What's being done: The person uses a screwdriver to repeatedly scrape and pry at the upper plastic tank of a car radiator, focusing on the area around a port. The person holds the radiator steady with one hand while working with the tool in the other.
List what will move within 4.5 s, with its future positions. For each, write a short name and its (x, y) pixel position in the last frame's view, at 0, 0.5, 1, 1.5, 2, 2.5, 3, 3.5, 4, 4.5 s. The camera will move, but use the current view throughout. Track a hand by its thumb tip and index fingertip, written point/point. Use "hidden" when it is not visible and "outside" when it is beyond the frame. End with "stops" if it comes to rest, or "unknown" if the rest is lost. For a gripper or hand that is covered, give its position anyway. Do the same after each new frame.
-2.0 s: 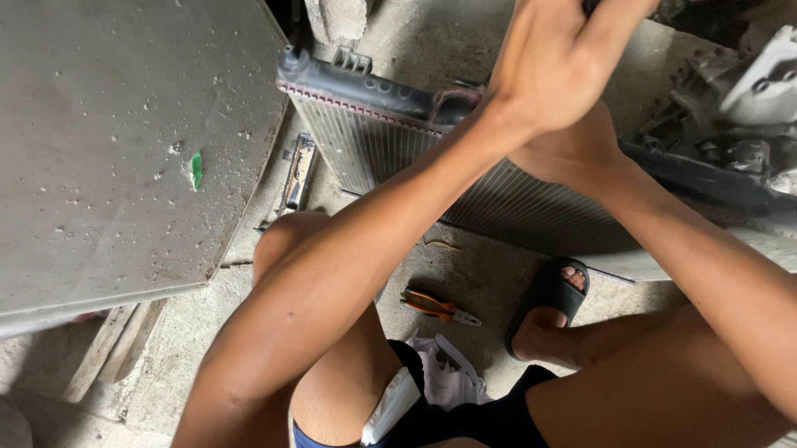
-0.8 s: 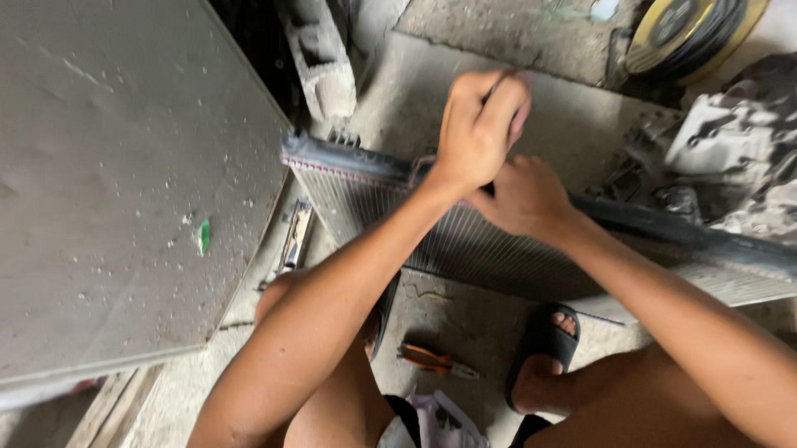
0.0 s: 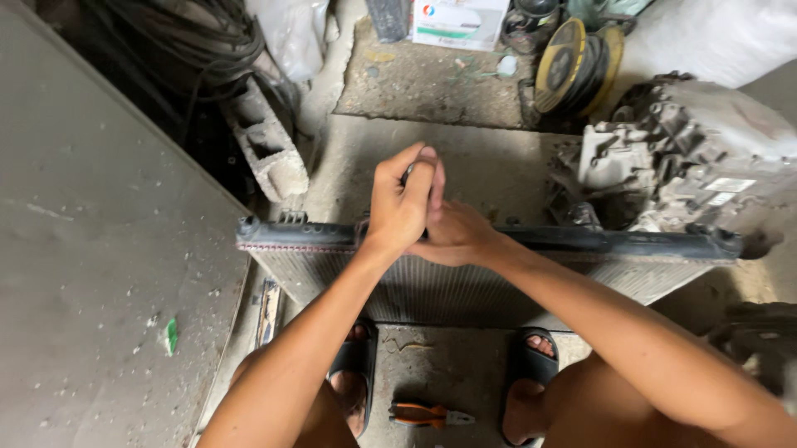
red and black screwdriver: (412, 182) (413, 182) (404, 181) (412, 183) (411, 180) (408, 206) (442, 199) (459, 194) stops
left hand: (429, 158)/(437, 185) (437, 161)/(432, 193) (423, 159)/(427, 188) (431, 156)/(432, 192) (436, 157)/(434, 189) (328, 218)/(326, 214) (393, 412)/(394, 392) outside/(422, 430) outside/(429, 426) (439, 439)/(443, 404)
right hand: (404, 251)/(411, 217) (399, 245)/(405, 223) (392, 247)/(413, 226) (398, 250)/(413, 221) (397, 250)/(421, 217) (391, 240)/(397, 206) (399, 237)/(400, 192) (408, 235)/(408, 193) stops

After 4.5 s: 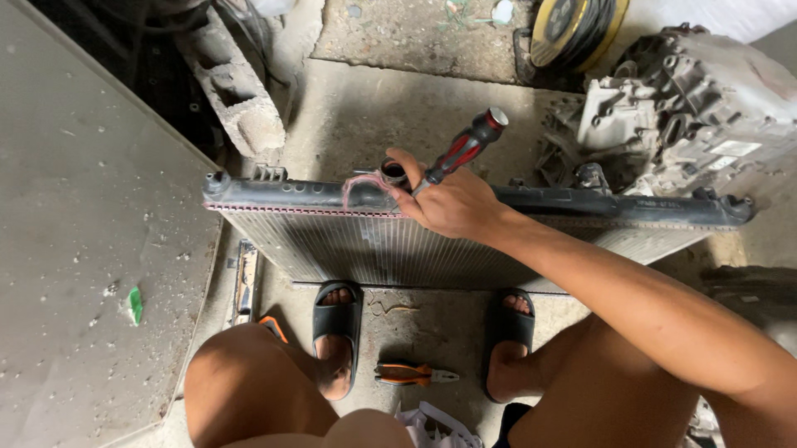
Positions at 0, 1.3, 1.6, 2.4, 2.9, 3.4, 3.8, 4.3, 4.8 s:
red and black screwdriver: (457, 153) (460, 148) (473, 137) (417, 144) (423, 168) (418, 149) (421, 114) (424, 94) (421, 94)
left hand: (453, 436)/(457, 397) outside/(478, 447) (516, 158)/(488, 107) (452, 118)/(430, 156) (466, 144)/(434, 174) (455, 131)/(441, 159) (456, 81)/(437, 132) (453, 72)/(449, 112) (450, 70)/(443, 108)
right hand: (397, 199)/(399, 150) (396, 194)/(396, 147) (400, 199)/(390, 160) (408, 210)/(414, 193) (408, 210)/(409, 191) (411, 208)/(418, 195) (400, 214)/(406, 179) (396, 207)/(412, 179) (398, 206)/(416, 178)

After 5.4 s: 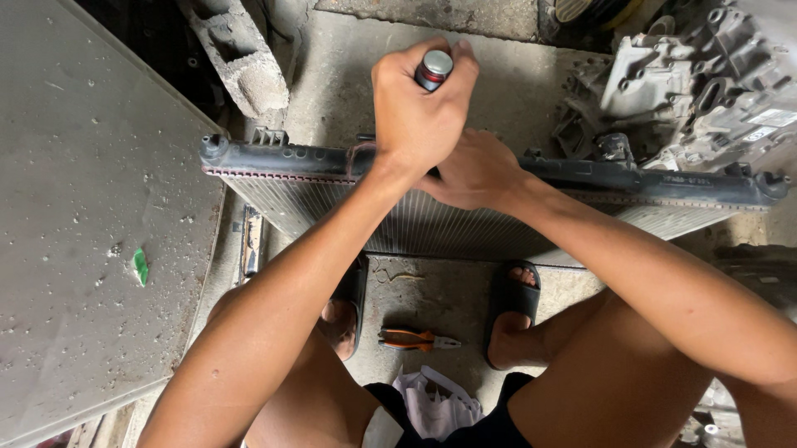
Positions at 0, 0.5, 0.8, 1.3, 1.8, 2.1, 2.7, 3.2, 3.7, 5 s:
red and black screwdriver: (432, 75) (416, 71) (418, 49) (424, 30) (415, 131) (412, 139) (403, 89) (381, 124) (384, 51) (405, 92)
left hand: (467, 45)/(451, 93) (453, 41)/(439, 88) (449, 30)/(440, 72) (456, 9)/(445, 47) (454, 13)/(443, 43) (457, 10)/(448, 33) (443, 58)/(418, 102) (418, 87)/(404, 126) (415, 28)/(403, 70) (441, 57)/(416, 106)
right hand: (408, 182)/(427, 157) (405, 178)/(433, 162) (403, 168)/(430, 151) (405, 162)/(428, 143) (404, 158)/(433, 148) (404, 155)/(433, 144) (409, 175)/(439, 157) (412, 175)/(430, 143) (401, 165)/(421, 141) (409, 179)/(445, 170)

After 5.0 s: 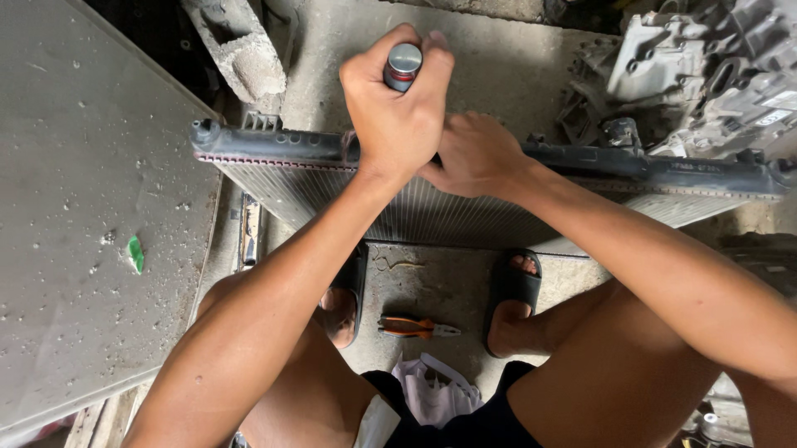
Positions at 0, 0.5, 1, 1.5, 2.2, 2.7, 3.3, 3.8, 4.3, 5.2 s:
red and black screwdriver: (401, 72) (392, 55) (399, 15) (410, 121) (386, 41) (403, 31) (413, 116) (440, 26) (428, 55) (406, 34)
left hand: (438, 34)/(412, 87) (427, 23)/(410, 74) outside/(417, 26) outside/(415, 15) (422, 17)/(411, 64) (441, 1)/(426, 49) (437, 4)/(442, 49) (474, 13)/(458, 47) (462, 33)/(442, 71) (440, 7)/(424, 43)
right hand: (408, 166)/(444, 156) (403, 158)/(434, 147) (401, 143)/(428, 134) (401, 140)/(434, 142) (401, 155)/(426, 133) (400, 155)/(424, 136) (401, 143)/(433, 141) (411, 148)/(428, 130) (411, 163)/(438, 152) (398, 153)/(411, 130)

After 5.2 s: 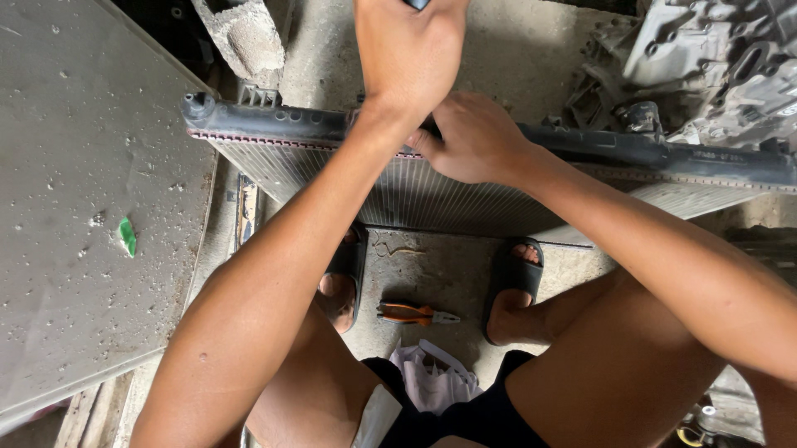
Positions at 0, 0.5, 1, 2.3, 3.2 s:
left hand: outside/(437, 15) outside/(449, 2) outside/(436, 10) outside/(434, 28) outside/(438, 27)
right hand: (404, 136)/(418, 111) (405, 124)/(436, 100) (401, 122)/(436, 92) (403, 145)/(422, 108) (395, 137)/(413, 109)

